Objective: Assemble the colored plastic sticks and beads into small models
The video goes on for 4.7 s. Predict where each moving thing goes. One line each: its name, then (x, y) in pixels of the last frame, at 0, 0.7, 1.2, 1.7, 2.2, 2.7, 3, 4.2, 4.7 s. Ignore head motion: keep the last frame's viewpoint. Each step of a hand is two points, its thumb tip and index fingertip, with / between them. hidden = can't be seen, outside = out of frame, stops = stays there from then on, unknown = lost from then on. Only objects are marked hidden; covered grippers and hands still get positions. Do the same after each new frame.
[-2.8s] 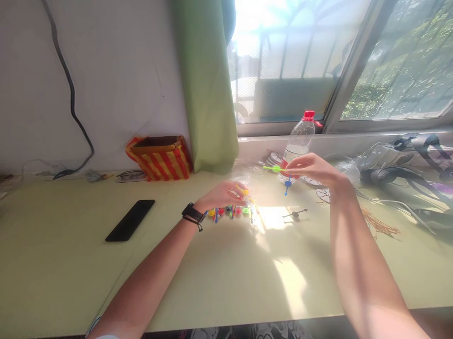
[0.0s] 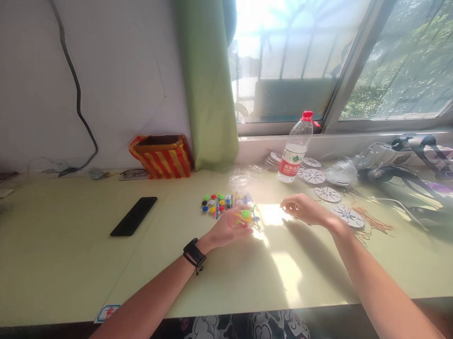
clear plastic bag of models: (248, 217) (249, 220) (249, 220) (250, 222) (244, 220) (245, 230) (240, 242) (247, 245) (256, 247)
green stick-and-bead model: (246, 215) (246, 218) (247, 220) (248, 220) (242, 219) (243, 228) (237, 234) (242, 240) (250, 241)
blue stick-and-bead model: (256, 218) (256, 221) (254, 222) (252, 223) (249, 224) (251, 234) (246, 244) (253, 245) (262, 245)
black stick-and-bead model: hidden (258, 195) (254, 204) (251, 212) (248, 218) (250, 227) (244, 235) (248, 237) (257, 239)
left hand: (255, 234)/(255, 213) (256, 234)/(255, 222) (256, 234)/(256, 214) (255, 230)/(255, 214) (239, 205)/(242, 205) (243, 211)/(241, 210) (246, 222)/(245, 217) (244, 228)/(242, 224) (245, 227)/(244, 222)
right hand: (285, 210)/(282, 212) (264, 189)/(258, 193) (282, 248)/(265, 226) unknown

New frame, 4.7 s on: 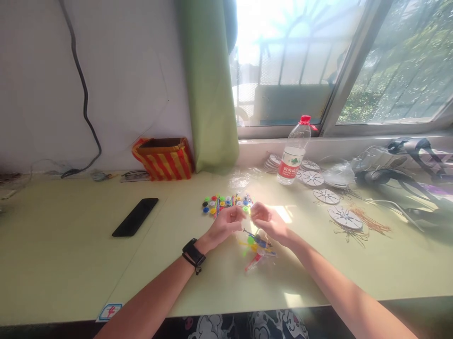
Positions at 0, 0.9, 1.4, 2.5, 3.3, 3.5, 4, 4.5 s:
clear plastic bag of models: (256, 247) (247, 251) (244, 240) (248, 233) stops
green stick-and-bead model: (251, 241) (248, 245) (240, 235) (244, 230) stops
blue stick-and-bead model: (263, 245) (253, 254) (250, 244) (255, 236) stops
black stick-and-bead model: (257, 239) (246, 244) (247, 237) (250, 230) stops
left hand: (246, 227)/(245, 222) (242, 231)/(243, 223) (243, 213)/(242, 213) (239, 210)/(238, 209) (239, 211)/(238, 208) (240, 211)/(238, 208) (241, 212)/(242, 210) (244, 215)/(244, 210)
right hand: (257, 224)/(255, 219) (256, 226)/(253, 221) (253, 215)/(256, 218) (258, 209)/(257, 209) (260, 209)/(258, 210) (258, 210)/(257, 210) (256, 212)/(255, 213) (253, 215)/(252, 218)

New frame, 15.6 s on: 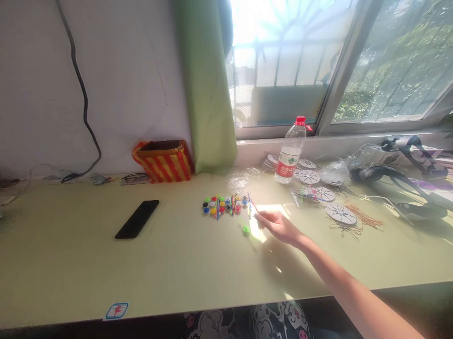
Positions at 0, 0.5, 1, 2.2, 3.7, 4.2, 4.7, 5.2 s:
green stick-and-bead model: (246, 230) (246, 230) (246, 228) (277, 203) stops
red plastic stick: (255, 207) (252, 205) (254, 206) (255, 206) (259, 200) stops
right hand: (255, 215)/(262, 231) (254, 215)/(261, 230) (246, 231)/(251, 231) (257, 211)/(253, 208) (264, 204)/(261, 204) (264, 201)/(259, 201) (265, 198)/(261, 197) (264, 198)/(261, 195)

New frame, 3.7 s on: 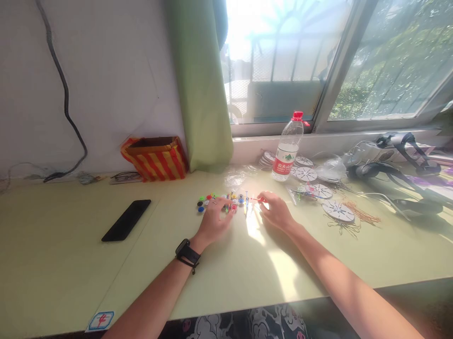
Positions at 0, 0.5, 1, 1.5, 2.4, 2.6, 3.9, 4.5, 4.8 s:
red plastic stick: (257, 200) (258, 198) (257, 194) (256, 196) (242, 215) (241, 215) (239, 214) (243, 218) (265, 204)
red plastic bead: (234, 207) (235, 213) (234, 209) (235, 210) (239, 215) (240, 215) (239, 214) (242, 218) (258, 211)
left hand: (232, 211)/(235, 205) (236, 215)/(239, 215) (238, 211)/(237, 208) (239, 212)/(237, 206) (245, 222)/(244, 213) (244, 220)/(244, 215) (240, 216)/(239, 211) (243, 221)/(242, 218) (240, 217)/(241, 206)
right hand: (262, 203)/(258, 203) (262, 200)/(257, 200) (263, 197)/(259, 196) (262, 196)/(259, 194) (245, 217)/(245, 216) (245, 218)/(245, 219) (252, 205)/(264, 226) (244, 217)/(249, 226) (262, 206)/(270, 213)

